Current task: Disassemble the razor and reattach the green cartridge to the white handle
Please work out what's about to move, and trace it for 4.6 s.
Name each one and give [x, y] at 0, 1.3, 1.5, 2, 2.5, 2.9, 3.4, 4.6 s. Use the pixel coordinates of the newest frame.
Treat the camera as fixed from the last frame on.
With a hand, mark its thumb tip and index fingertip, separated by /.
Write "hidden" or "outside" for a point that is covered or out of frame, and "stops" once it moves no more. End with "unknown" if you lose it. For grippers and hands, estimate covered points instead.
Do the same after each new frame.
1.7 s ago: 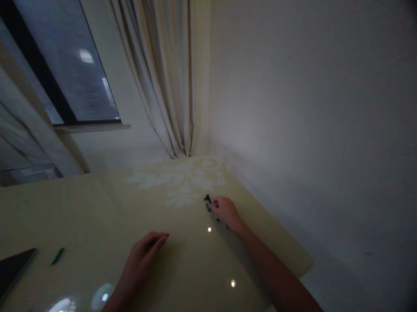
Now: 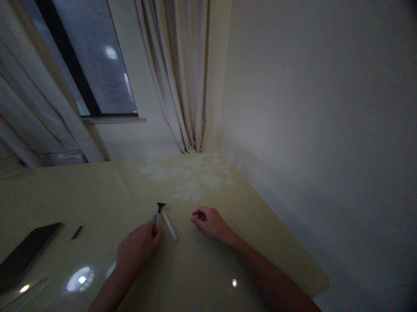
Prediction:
black and silver razor handle: [156, 223] [188, 227] [189, 230] [189, 235] [190, 232] [189, 234] [190, 236] [207, 212]
green razor cartridge: [162, 205] [180, 223] [180, 225] [182, 228] [181, 225] [181, 224] [180, 227] [191, 218]
left hand: [159, 227]/[153, 240] [180, 236]/[181, 219] [181, 238]/[182, 221] [182, 244]/[185, 227] [184, 242]/[183, 224] [184, 240]/[184, 223] [180, 248]/[185, 229] [190, 227]/[191, 213]
right hand: [192, 219]/[191, 217] [189, 223]/[191, 244] [190, 225]/[193, 247] [189, 229]/[199, 249] [190, 229]/[200, 245] [190, 229]/[200, 248] [192, 230]/[199, 250] [195, 220]/[195, 222]

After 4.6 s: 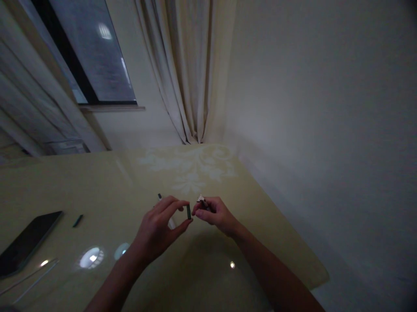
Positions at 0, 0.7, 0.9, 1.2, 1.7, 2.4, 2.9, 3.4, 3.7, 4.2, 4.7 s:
black and silver razor handle: [207, 205] [210, 196] [219, 192] [224, 193] [227, 192] [229, 192] [214, 200] [206, 206] [191, 213] [191, 220] [195, 220]
green razor cartridge: [189, 211] [200, 206] [210, 199] [215, 197] [218, 196] [218, 196] [214, 192] stops
green razor cartridge: [154, 210] [154, 210] [154, 210] [154, 210] [154, 210] [154, 210] [154, 210] [153, 212] [174, 221] [179, 230] [180, 228]
white toothbrush with dark bristles: [170, 221] [170, 221] [170, 221] [170, 221] [157, 210] [163, 211] [159, 206] stops
left hand: [188, 219]/[189, 206] [192, 214]/[189, 193] [180, 224]/[182, 220] [176, 227]/[175, 232] [169, 232]/[167, 238] [167, 235]/[172, 235] [159, 221]/[161, 218] [156, 214]/[155, 210] [174, 227]/[174, 216] [181, 242]/[179, 223] [181, 237]/[180, 221]
right hand: [193, 213]/[194, 214] [198, 204]/[200, 205] [210, 199]/[212, 201] [220, 198]/[219, 201] [223, 196]/[223, 200] [223, 193]/[224, 197] [206, 201]/[211, 207] [195, 208]/[203, 215] [186, 216]/[186, 229] [183, 230]/[186, 233] [182, 230]/[189, 231]

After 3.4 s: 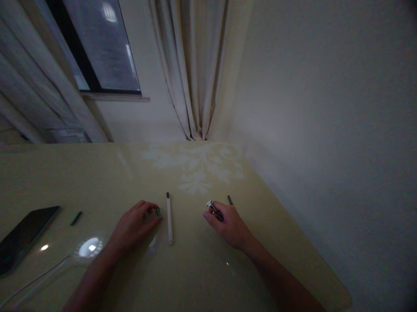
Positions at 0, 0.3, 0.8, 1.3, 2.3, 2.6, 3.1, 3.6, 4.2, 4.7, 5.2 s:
black and silver razor handle: [216, 211] [202, 220] [202, 228] [206, 228] [195, 234] [192, 239] [193, 241] [193, 242] [193, 242] [192, 243] [193, 245]
green razor cartridge: [158, 212] [183, 228] [191, 242] [191, 239] [180, 232] [184, 237] [184, 238] [184, 241] stops
left hand: [161, 214]/[159, 210] [182, 234]/[182, 220] [191, 252]/[188, 230] [190, 246]/[189, 228] [181, 242]/[185, 222] [182, 247]/[189, 227] [181, 250]/[187, 228] [180, 254]/[187, 231] [182, 253]/[189, 230] [184, 253]/[188, 229] [186, 258]/[190, 233]
right hand: [204, 213]/[212, 220] [197, 225]/[195, 237] [194, 241]/[196, 242] [192, 239]/[198, 239] [198, 230]/[195, 260] [195, 239]/[196, 264] [195, 240]/[197, 263] [195, 241]/[197, 265] [196, 240]/[197, 266] [196, 241]/[196, 269] [196, 242]/[194, 272]

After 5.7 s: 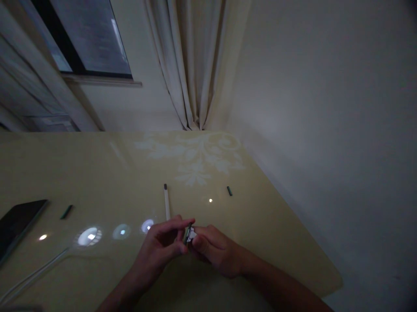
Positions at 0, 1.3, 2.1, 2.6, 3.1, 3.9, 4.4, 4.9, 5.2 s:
black and silver razor handle: [195, 236] [195, 233] [200, 227] [194, 226] [196, 221] [198, 223] [215, 200] [222, 198] [220, 196]
green razor cartridge: [187, 234] [187, 231] [193, 222] [188, 228] [189, 223] [183, 226] [202, 193] [209, 188] [213, 188]
white toothbrush with dark bristles: [167, 207] [167, 207] [167, 207] [167, 207] [167, 207] [167, 207] [167, 207] [166, 207] [176, 204]
left hand: [191, 245]/[193, 221] [188, 242]/[190, 219] [191, 236]/[193, 211] [193, 236]/[191, 215] [192, 236]/[183, 205] [185, 232]/[186, 215] [178, 213]/[166, 217] [167, 212]/[161, 226] [176, 212]/[167, 227]
right hand: [195, 238]/[195, 256] [190, 239]/[197, 252] [195, 234]/[197, 232] [192, 227]/[190, 218] [195, 224]/[187, 218] [198, 227]/[191, 220] [210, 201]/[208, 202] [215, 196]/[211, 197] [216, 194]/[214, 192]

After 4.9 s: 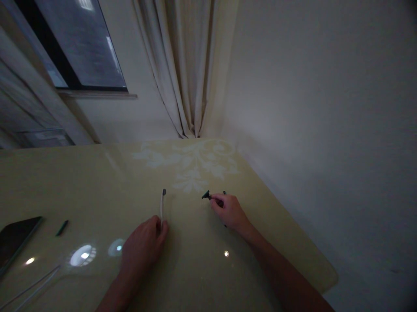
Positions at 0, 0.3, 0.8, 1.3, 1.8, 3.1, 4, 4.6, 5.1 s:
green razor cartridge: [225, 192] hidden hidden hidden [226, 195] [182, 231] [180, 229] [179, 230] [178, 227]
white toothbrush with dark bristles: [162, 214] [170, 209] [183, 214] [254, 210] [271, 188] [192, 215] [190, 212] [180, 219] [184, 218]
left hand: [164, 221]/[159, 236] [173, 220]/[165, 236] [181, 228]/[172, 245] [219, 209]/[218, 221] [223, 199]/[223, 193] [182, 235]/[184, 225] [181, 237]/[181, 221] [182, 235]/[182, 220] [179, 234]/[179, 218]
right hand: [212, 201]/[207, 203] [213, 200]/[211, 197] [211, 200]/[212, 201] [224, 186]/[219, 204] [249, 169]/[241, 185] [187, 230]/[191, 234] [196, 214]/[188, 228] [196, 228]/[188, 216] [195, 231]/[187, 219]

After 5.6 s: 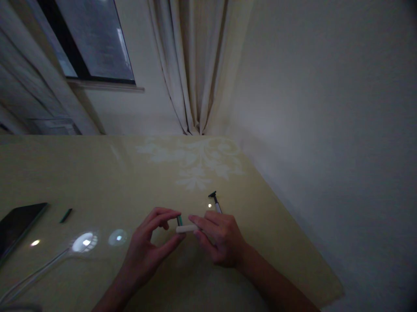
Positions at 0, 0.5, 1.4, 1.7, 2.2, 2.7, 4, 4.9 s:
green razor cartridge: [180, 223] [180, 223] [184, 229] [184, 229] [186, 231] [184, 230] [184, 229] [186, 233]
white toothbrush with dark bristles: [194, 229] [194, 228] [198, 222] [198, 222] [198, 223] [199, 222] [199, 225] [196, 226]
left hand: [180, 229]/[180, 215] [181, 230]/[182, 216] [184, 234]/[184, 218] [183, 235]/[183, 218] [186, 237]/[186, 220] stops

